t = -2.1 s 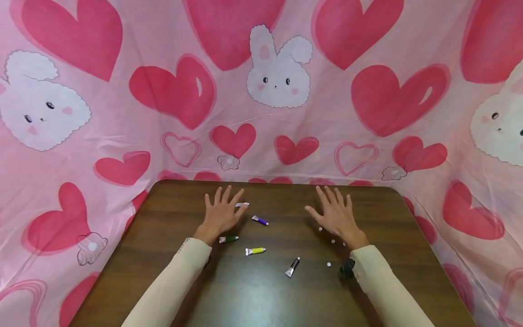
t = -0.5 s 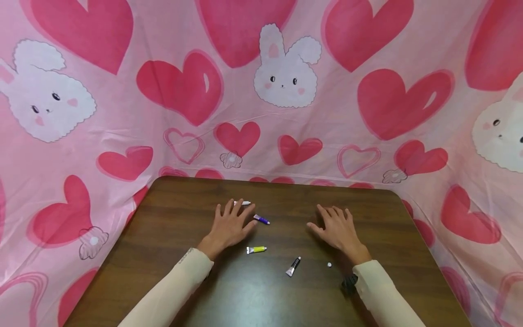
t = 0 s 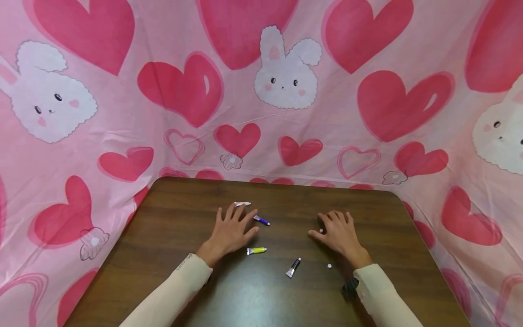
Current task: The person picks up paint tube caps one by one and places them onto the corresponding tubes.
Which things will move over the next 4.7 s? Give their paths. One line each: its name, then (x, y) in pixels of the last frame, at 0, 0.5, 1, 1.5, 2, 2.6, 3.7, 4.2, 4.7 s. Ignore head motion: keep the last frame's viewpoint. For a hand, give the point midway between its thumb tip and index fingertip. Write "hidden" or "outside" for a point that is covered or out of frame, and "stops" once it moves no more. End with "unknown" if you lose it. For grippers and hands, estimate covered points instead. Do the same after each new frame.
yellow paint tube: (257, 251) (257, 251) (257, 251) (257, 251) (257, 251) (257, 251) (262, 251) (264, 247) (267, 245)
small white cap: (321, 231) (321, 231) (321, 231) (321, 231) (321, 231) (321, 231) (316, 232) (311, 233) (308, 233)
left hand: (257, 222) (258, 228) (259, 237) (259, 247) (257, 253) (257, 254) (257, 254) (261, 251) (263, 250)
right hand: (316, 225) (319, 230) (320, 232) (321, 234) (321, 236) (322, 236) (317, 236) (311, 236) (308, 236)

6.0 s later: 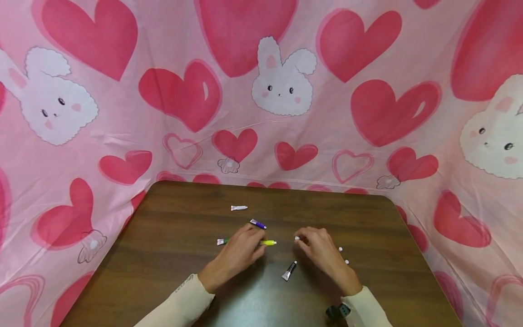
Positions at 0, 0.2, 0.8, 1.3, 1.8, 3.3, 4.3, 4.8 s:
small white cap: (297, 239) (295, 240) (290, 242) (288, 242) (285, 243) stops
left hand: (265, 245) (265, 245) (268, 245) (270, 245) (271, 247) (273, 251) stops
right hand: (296, 243) (295, 244) (289, 246) (286, 246) (284, 247) stops

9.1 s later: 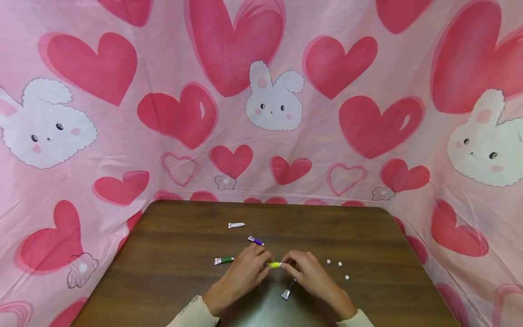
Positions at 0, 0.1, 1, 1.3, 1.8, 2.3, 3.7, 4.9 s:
yellow paint tube: (274, 265) (274, 265) (269, 271) (269, 273) (268, 276) (270, 279) (268, 282) (261, 282)
small white cap: (281, 264) (281, 265) (276, 270) (275, 272) (274, 275) (275, 278) (274, 281) hidden
left hand: (272, 269) (271, 270) (266, 275) (266, 276) (264, 280) (264, 282) (263, 285) (275, 285)
right hand: (281, 269) (282, 269) (296, 272) (300, 272) (311, 274) (316, 275) (326, 290) (325, 289)

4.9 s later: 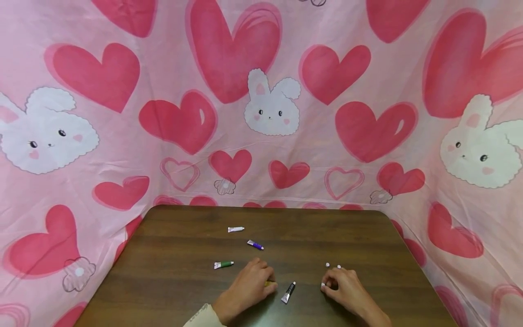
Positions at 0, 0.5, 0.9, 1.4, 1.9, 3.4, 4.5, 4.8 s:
black paint tube: (288, 292) (288, 292) (291, 288) (292, 288) (294, 292) (286, 281) stops
small white cap: (323, 285) (322, 280) (320, 278) (316, 277) (312, 277) (298, 279) (294, 282) (294, 282)
left hand: (274, 288) (284, 294) (290, 297) (292, 297) (291, 297) (284, 287) stops
right hand: (324, 291) (323, 286) (320, 284) (317, 283) (313, 282) (298, 284) (294, 288) (294, 288)

